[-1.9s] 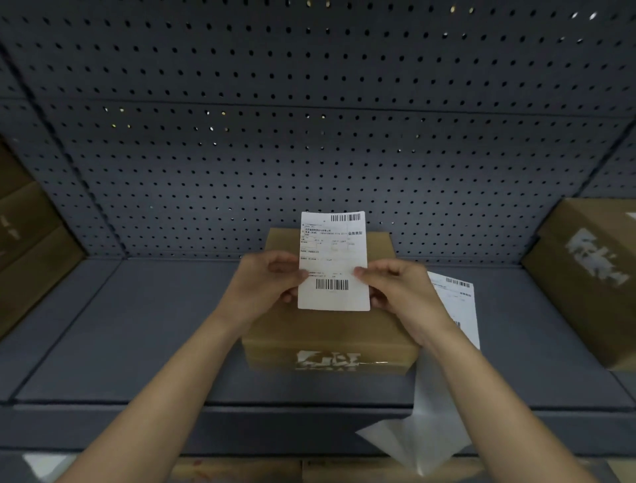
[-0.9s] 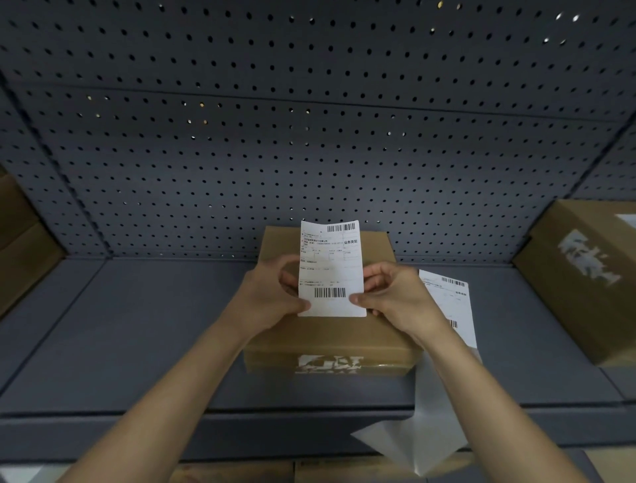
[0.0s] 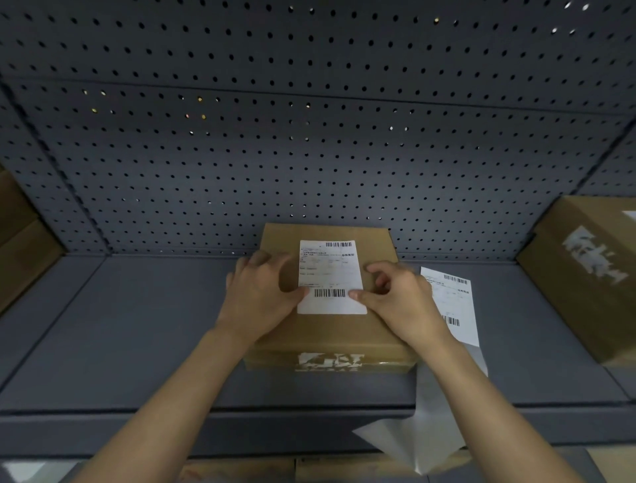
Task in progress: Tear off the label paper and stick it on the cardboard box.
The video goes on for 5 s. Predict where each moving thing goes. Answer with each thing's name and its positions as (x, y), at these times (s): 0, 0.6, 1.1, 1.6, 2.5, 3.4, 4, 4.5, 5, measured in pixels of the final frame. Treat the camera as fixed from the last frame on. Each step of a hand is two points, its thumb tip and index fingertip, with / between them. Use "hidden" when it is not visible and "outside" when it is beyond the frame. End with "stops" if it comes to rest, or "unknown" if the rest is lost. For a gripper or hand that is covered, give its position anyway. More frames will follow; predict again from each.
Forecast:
white shipping label: (330, 276) (328, 271) (318, 256) stops
cardboard box with torn sticker marks: (331, 319) (331, 319) (331, 319) (331, 319) (331, 319) (331, 319) (331, 319) (331, 319) (334, 299)
left hand: (308, 288)/(292, 255) (306, 246)/(279, 240) (285, 247)/(271, 233) (283, 261)/(282, 251) (281, 260)/(279, 253) (280, 258)/(273, 248) (279, 259)/(265, 245) (279, 259)/(269, 244) (283, 257)/(269, 244)
right hand: (347, 292)/(364, 267) (348, 244)/(365, 254) (359, 240)/(356, 243) (327, 283)/(315, 257) (302, 295)/(294, 265) (289, 295)/(289, 257) (289, 292)/(285, 259) (322, 255)/(326, 229) (353, 241)/(348, 218)

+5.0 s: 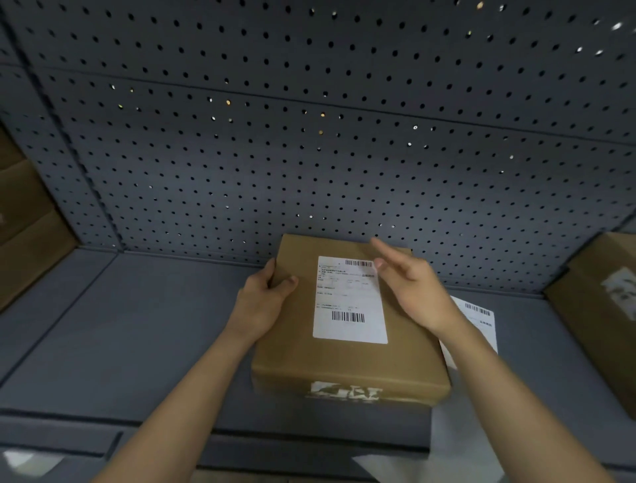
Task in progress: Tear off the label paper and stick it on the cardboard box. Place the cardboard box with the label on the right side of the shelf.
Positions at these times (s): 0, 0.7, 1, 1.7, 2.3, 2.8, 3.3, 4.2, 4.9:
white shipping label: (350, 298) (366, 323) (365, 359) hidden hidden outside outside outside outside
cardboard box with torn sticker marks: (349, 321) (344, 327) (347, 342) outside outside outside outside outside outside
left hand: (300, 273)/(285, 257) (282, 332)/(293, 317) (269, 347)/(281, 319) (603, 464)/outside outside outside outside outside outside
right hand: (375, 263)/(370, 237) (415, 327)/(421, 304) (433, 356)/(428, 322) outside unknown

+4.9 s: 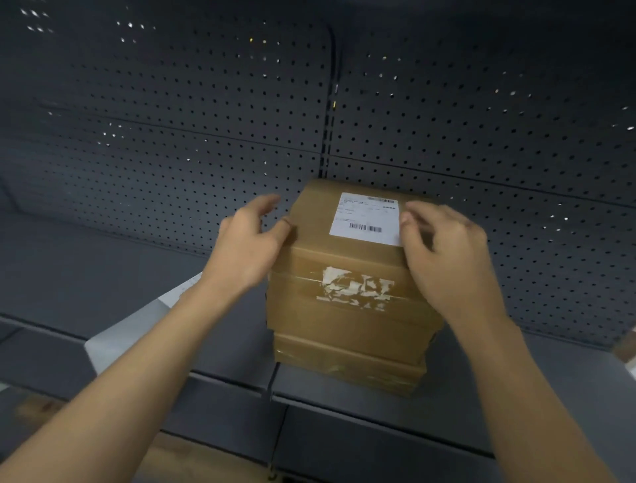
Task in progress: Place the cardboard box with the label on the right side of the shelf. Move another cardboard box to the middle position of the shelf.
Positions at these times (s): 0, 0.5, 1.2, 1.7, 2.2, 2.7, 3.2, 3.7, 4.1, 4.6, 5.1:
plain cardboard box: outside outside outside outside outside outside outside outside outside outside (34, 233)
left hand: (289, 215)/(279, 193) (41, 284)/(48, 271) outside outside outside outside outside outside outside outside outside
right hand: (409, 213)/(406, 203) (136, 257)/(148, 247) outside outside outside outside outside outside outside outside (40, 253)/(65, 241)

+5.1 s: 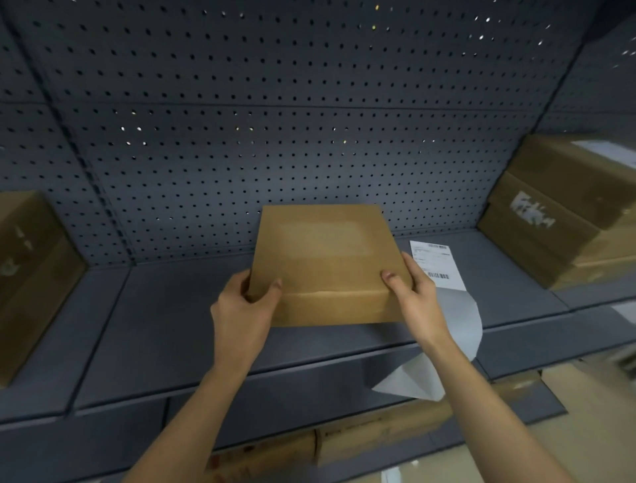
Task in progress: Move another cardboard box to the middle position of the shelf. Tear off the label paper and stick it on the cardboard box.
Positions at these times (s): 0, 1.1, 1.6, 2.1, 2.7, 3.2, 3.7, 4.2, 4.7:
plain cardboard box: (326, 263) (340, 266) stops
strip of label backing paper: (461, 319) (461, 319) (461, 319) (459, 315) (471, 307) (475, 305) (473, 305) (475, 309) (478, 310)
white shipping label: (437, 264) (437, 264) (437, 264) (434, 265) (431, 258) (435, 258) (436, 249) (439, 251) (438, 246)
left hand: (278, 279)/(268, 272) (300, 288)/(284, 284) (355, 261)/(358, 249) (454, 278)/(456, 280) (460, 272)/(450, 279) (458, 273)/(456, 269) (460, 277)/(462, 273) (467, 276)/(475, 272) (469, 276)/(475, 272)
right hand: (386, 275)/(388, 256) (389, 272)/(388, 255) (445, 266)/(437, 260) (470, 294)/(476, 291) (486, 276)/(485, 265) (494, 275)/(494, 267) (473, 269)/(465, 262) (479, 268)/(472, 269) (481, 269)/(475, 269)

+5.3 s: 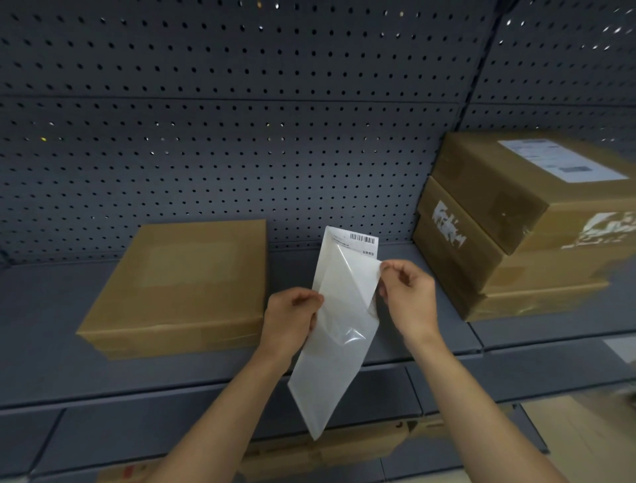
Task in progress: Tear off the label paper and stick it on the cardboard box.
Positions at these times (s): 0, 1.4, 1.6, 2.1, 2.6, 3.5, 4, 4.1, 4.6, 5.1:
strip of label backing paper: (339, 334) (333, 333) (331, 333) (331, 349) (344, 330) stops
white shipping label: (356, 259) (406, 251) (412, 240) (426, 202) (341, 215) (160, 239) (169, 250) (168, 252) (177, 254) (175, 255)
left hand: (318, 297)/(324, 304) (296, 320)/(305, 324) (295, 322)/(305, 326) (299, 346)/(303, 355) (253, 337)/(257, 334) (151, 248)/(164, 246) (140, 254)/(158, 246) (139, 254)/(156, 250) (140, 268)/(147, 271) (150, 280)/(147, 271)
right hand: (386, 268)/(376, 269) (450, 228)/(445, 234) (464, 217)/(456, 219) (475, 188)/(468, 184) (374, 190)/(365, 190) (139, 296)/(152, 271) (206, 256)/(203, 259) (207, 255)/(203, 259) (212, 256)/(208, 261) (195, 273)/(209, 263)

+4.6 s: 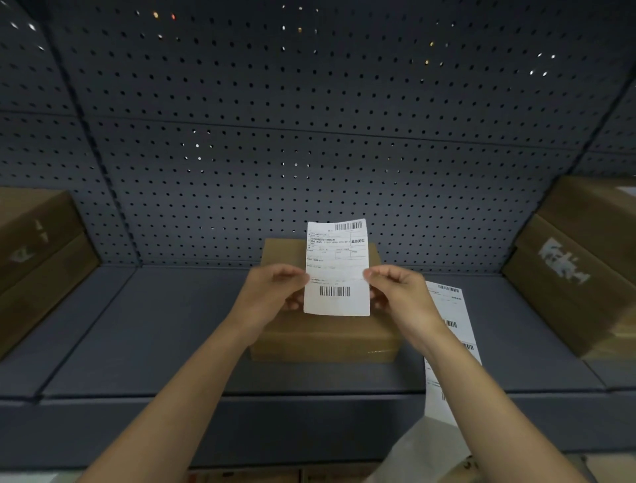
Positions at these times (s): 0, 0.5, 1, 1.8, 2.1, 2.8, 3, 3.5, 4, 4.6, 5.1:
white shipping label: (337, 268) (328, 269) (328, 274) (330, 274) (327, 282) (326, 281) (326, 278) (327, 279) (319, 270) stops
left hand: (306, 278)/(310, 281) (307, 290)/(302, 281) (305, 298)/(300, 285) (306, 299)/(304, 287) (309, 302)/(297, 275) (309, 288)/(289, 271) (308, 274)/(286, 262) (300, 256)/(283, 251) (282, 267)/(278, 270) stops
right hand: (366, 273)/(359, 277) (345, 287)/(352, 279) (346, 298)/(353, 284) (346, 301)/(351, 285) (343, 300)/(353, 276) (341, 291)/(357, 286) (339, 274)/(354, 274) (345, 253)/(359, 261) (314, 301)/(302, 279) (312, 275)/(314, 252) (302, 317)/(293, 288)

